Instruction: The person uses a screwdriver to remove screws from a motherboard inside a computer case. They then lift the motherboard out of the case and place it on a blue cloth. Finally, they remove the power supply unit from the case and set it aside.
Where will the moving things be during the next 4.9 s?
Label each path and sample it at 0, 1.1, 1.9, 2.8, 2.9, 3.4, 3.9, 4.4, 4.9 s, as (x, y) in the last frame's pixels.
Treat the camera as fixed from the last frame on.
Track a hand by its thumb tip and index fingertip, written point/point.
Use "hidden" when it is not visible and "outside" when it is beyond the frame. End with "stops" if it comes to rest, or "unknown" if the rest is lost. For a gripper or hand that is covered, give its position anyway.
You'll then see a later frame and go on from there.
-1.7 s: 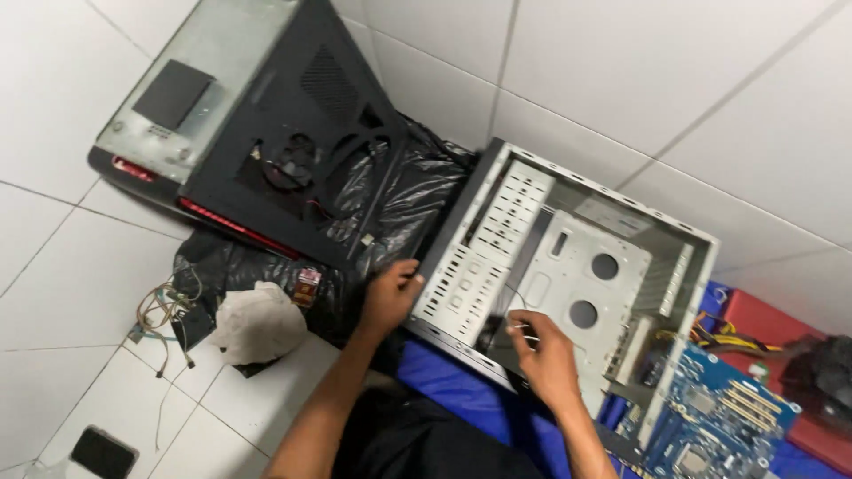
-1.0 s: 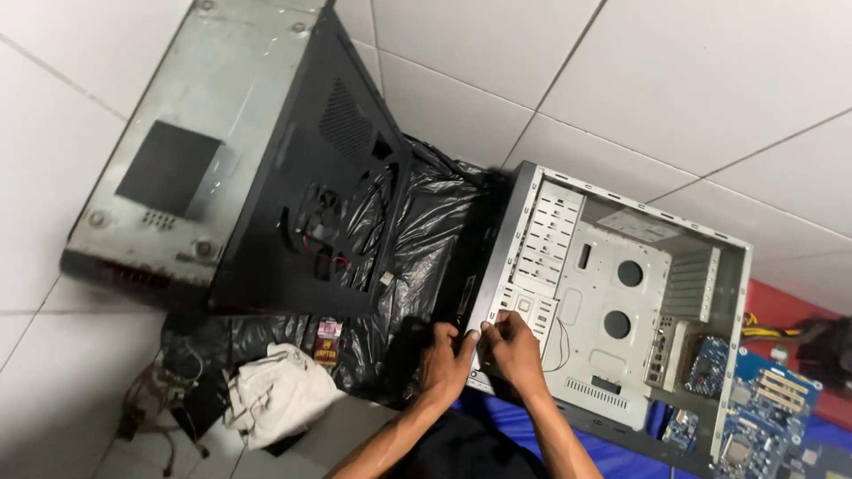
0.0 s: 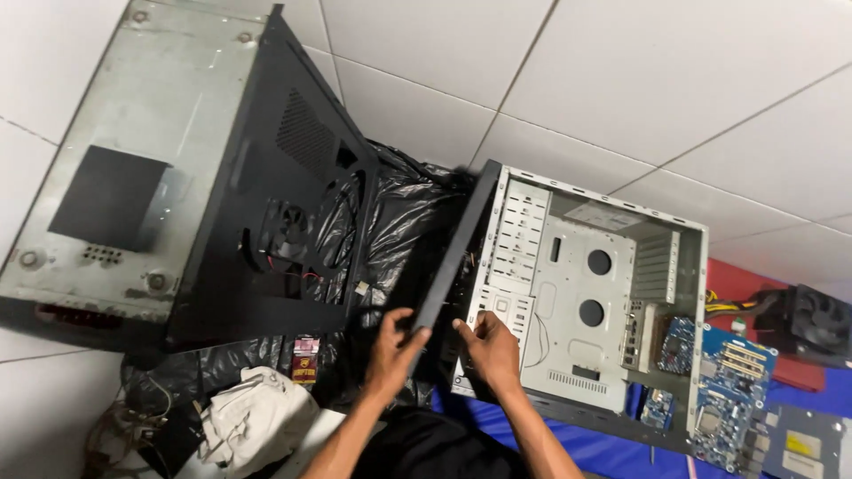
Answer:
black front panel with stickers: (450, 263) (691, 293) outside (736, 359) (737, 358) (761, 366) (751, 356) stops
left hand: (424, 333)/(410, 314) (504, 334)/(513, 257) outside (678, 362)/(665, 350) (686, 365)/(670, 350) (731, 400)/(716, 370) (459, 325)/(458, 310) (455, 328)/(452, 316) (450, 317)/(447, 314)
right hand: (458, 322)/(478, 339) outside/(833, 396) outside (790, 383)/(796, 375) (787, 385)/(798, 377) (780, 402)/(815, 389) (548, 346)/(543, 329) (461, 303)/(484, 295) (499, 304)/(520, 309)

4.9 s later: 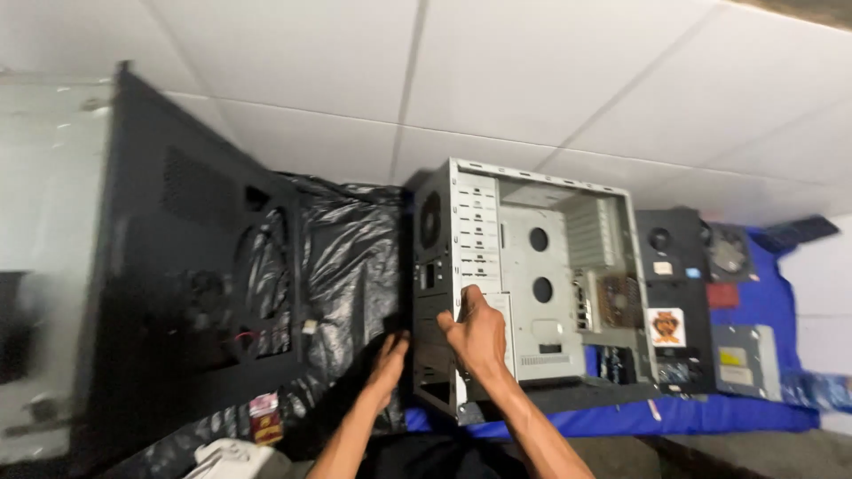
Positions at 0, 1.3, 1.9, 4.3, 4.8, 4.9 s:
open light grey computer case: (526, 293) (483, 374) (429, 286) (295, 271) stops
left hand: (406, 336)/(403, 332) (356, 378)/(325, 344) (367, 321)/(308, 301) (541, 386)/(537, 353) (614, 356)/(612, 347) (625, 355)/(614, 342)
right hand: (445, 316)/(467, 316) (461, 310)/(469, 298) (449, 281)/(453, 266) (518, 314)/(514, 293) (713, 343)/(729, 326) (709, 342)/(728, 326)

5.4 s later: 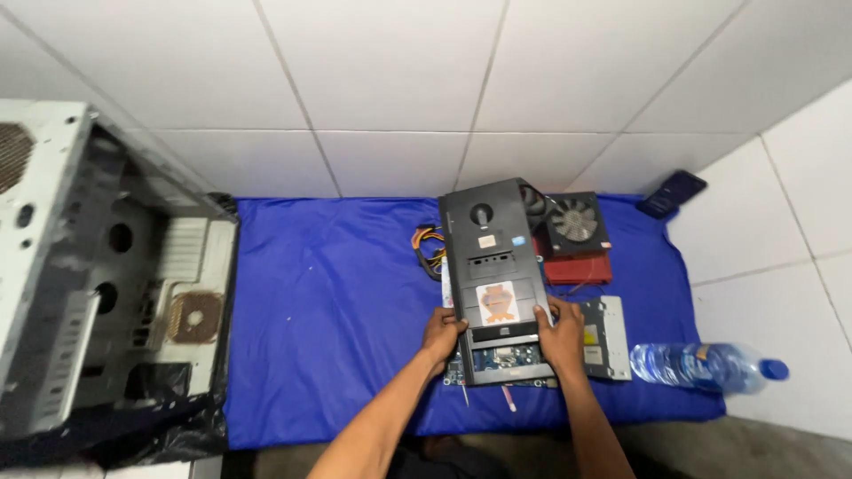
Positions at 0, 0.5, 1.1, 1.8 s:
black front panel with stickers: (494, 277) (336, 282) outside outside
left hand: (469, 321)/(457, 311) (260, 356)/(251, 329) outside outside
right hand: (537, 308)/(549, 301) (399, 353)/(413, 326) outside/(15, 314) outside/(7, 319)

